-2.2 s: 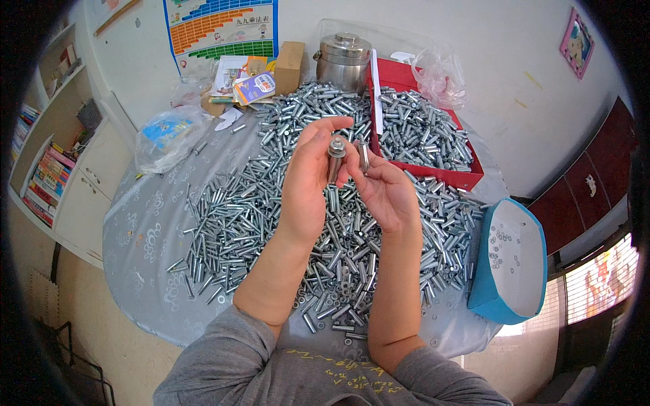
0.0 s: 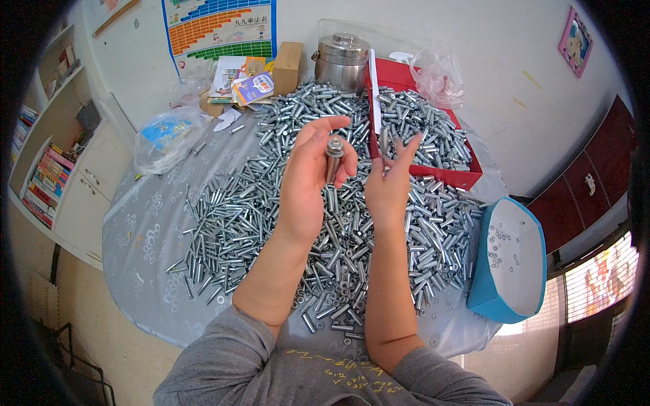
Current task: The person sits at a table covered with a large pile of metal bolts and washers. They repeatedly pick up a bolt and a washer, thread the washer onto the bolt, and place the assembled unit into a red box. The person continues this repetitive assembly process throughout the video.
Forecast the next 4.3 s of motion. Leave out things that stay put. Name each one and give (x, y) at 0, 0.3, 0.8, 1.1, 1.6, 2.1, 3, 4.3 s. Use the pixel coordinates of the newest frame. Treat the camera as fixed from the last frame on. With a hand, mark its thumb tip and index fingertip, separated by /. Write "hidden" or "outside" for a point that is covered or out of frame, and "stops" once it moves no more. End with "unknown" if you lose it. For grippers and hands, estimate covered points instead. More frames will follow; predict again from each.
silver expansion bolt with nut and washer: (333, 160) (335, 159) (339, 165) (344, 159) (352, 169) (359, 180) hidden hidden
left hand: (315, 126)/(349, 123) (315, 128)/(349, 124) (302, 127)/(330, 111) (316, 188)/(322, 101) (370, 211)/(338, 109) (368, 199)/(334, 109) (387, 189)/(341, 113) (395, 179)/(345, 117)
right hand: (376, 160)/(420, 142) (365, 155)/(397, 140) (361, 155)/(366, 145) (351, 166)/(354, 161) (367, 171)/(367, 174) (374, 172)/(370, 157) (373, 174)/(369, 157) (374, 167)/(364, 168)

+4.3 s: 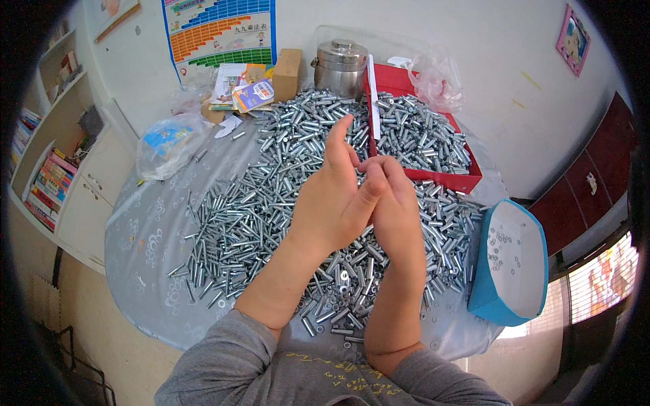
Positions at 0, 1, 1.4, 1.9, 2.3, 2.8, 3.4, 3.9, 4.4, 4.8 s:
left hand: (389, 183)/(341, 124) (385, 175)/(335, 121) (375, 172)/(328, 119) (379, 170)/(329, 119) (379, 173)/(340, 122) (380, 161)/(328, 129) (384, 163)/(334, 133) (382, 163)/(332, 133) (329, 137)/(268, 111) (359, 190)/(332, 174)
right hand: (371, 172)/(361, 173) (390, 160)/(426, 151) (351, 176)/(352, 180) (398, 153)/(423, 147) (356, 177)/(354, 188) (358, 175)/(357, 177) (362, 181)/(360, 179) (361, 182)/(359, 179) (440, 158)/(502, 153) (444, 159)/(473, 141)

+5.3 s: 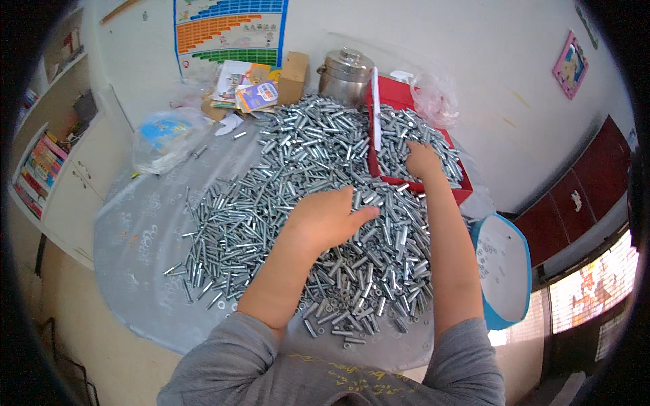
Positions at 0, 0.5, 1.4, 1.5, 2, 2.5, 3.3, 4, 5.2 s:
silver expansion bolt: hidden hidden hidden (370, 169) (357, 184) (354, 179) (357, 180) (356, 179) (362, 177)
left hand: (372, 212)/(346, 194) (379, 221)/(352, 199) (380, 168)/(366, 148) (377, 166)/(367, 150) (356, 153)/(353, 143) (356, 158)/(350, 135) (367, 159)/(350, 128) (368, 159)/(354, 135) (356, 152)/(334, 143)
right hand: (405, 156)/(407, 142) (391, 155)/(397, 156) (373, 172)/(365, 172) (377, 169)/(368, 167) (378, 174)/(368, 169) (359, 184)/(355, 167) (369, 177)/(354, 166) (358, 178)/(346, 167) (377, 176)/(377, 185)

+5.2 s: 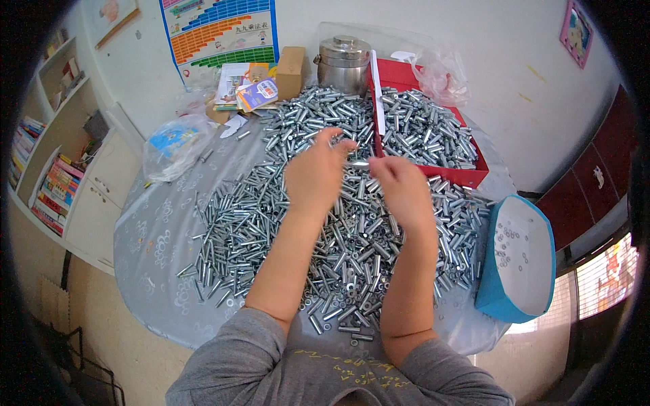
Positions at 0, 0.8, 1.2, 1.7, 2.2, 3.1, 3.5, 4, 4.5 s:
silver expansion bolt: (360, 164) (437, 117) hidden hidden hidden hidden hidden hidden hidden
silver expansion bolt: hidden hidden (302, 141) (322, 144) (357, 155) (360, 169) (353, 168) (356, 169) (362, 173)
left hand: (347, 139)/(327, 132) (312, 129)/(299, 144) (314, 129)/(309, 143) (339, 135)/(331, 144) (355, 167)/(345, 125) (375, 169)/(361, 137) (375, 172)/(353, 134) (380, 178)/(355, 136) (384, 186)/(363, 137)
right hand: (374, 162)/(378, 172) (430, 120)/(434, 118) (415, 151)/(425, 146) (437, 112)/(436, 115) (371, 158)/(359, 155) (365, 169)/(392, 133) (366, 173)/(364, 185) (376, 168)/(366, 168) (386, 172)/(373, 165)

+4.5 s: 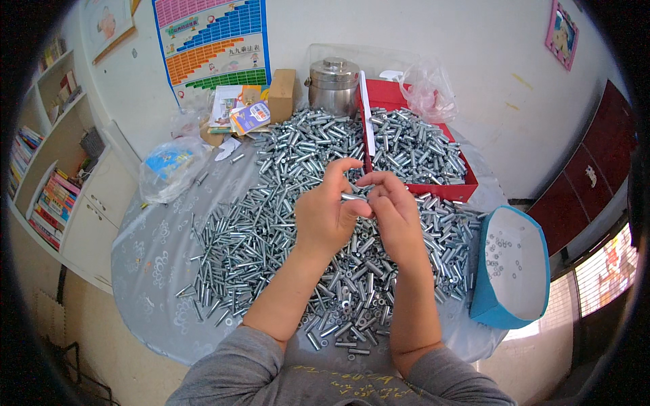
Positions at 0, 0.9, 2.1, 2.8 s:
left hand: (372, 210)/(353, 162) (370, 202)/(349, 161) (370, 193)/(350, 162) (361, 187)/(342, 158)
right hand: (375, 195)/(363, 189) (370, 197)/(360, 184) (365, 187)/(350, 181) (363, 188)/(352, 179)

